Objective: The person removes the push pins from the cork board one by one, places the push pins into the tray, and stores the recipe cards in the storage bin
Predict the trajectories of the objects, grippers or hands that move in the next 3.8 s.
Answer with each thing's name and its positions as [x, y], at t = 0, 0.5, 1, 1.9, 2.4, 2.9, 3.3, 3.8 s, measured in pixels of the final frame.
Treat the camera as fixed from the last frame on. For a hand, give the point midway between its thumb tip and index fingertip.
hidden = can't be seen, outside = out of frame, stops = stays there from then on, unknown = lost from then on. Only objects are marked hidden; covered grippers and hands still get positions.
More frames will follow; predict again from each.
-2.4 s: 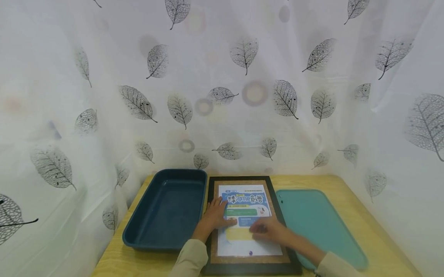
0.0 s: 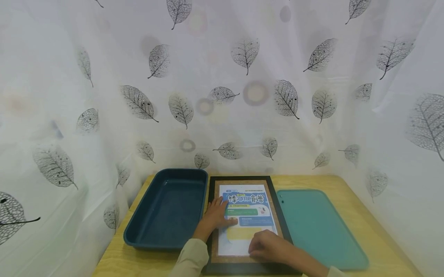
right hand: [249, 256] [249, 256] [250, 256] [249, 256] [249, 255] [250, 255] [249, 255] [254, 265]

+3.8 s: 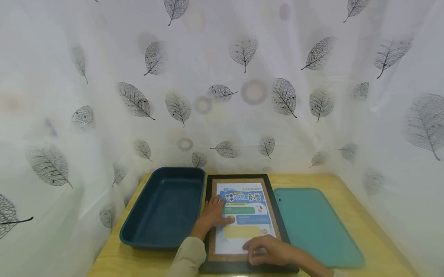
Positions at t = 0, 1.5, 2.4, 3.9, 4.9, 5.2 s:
right hand: [251, 263] [254, 236] [270, 208] [281, 202] [272, 203] [266, 207]

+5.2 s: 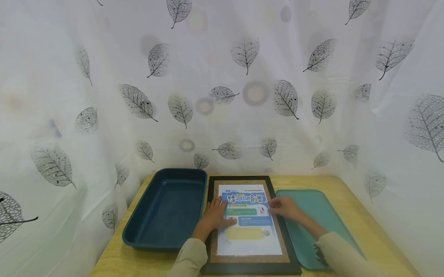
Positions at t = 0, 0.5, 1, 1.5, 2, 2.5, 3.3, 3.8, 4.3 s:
colorful printed recipe card: [246, 217] [246, 217] [246, 217] [246, 217] [246, 217] [246, 216] [230, 197] [186, 192] [172, 203]
left hand: [231, 211] [231, 211] [223, 212] [223, 214] [222, 214] [220, 209] [201, 189] [159, 184] [146, 196]

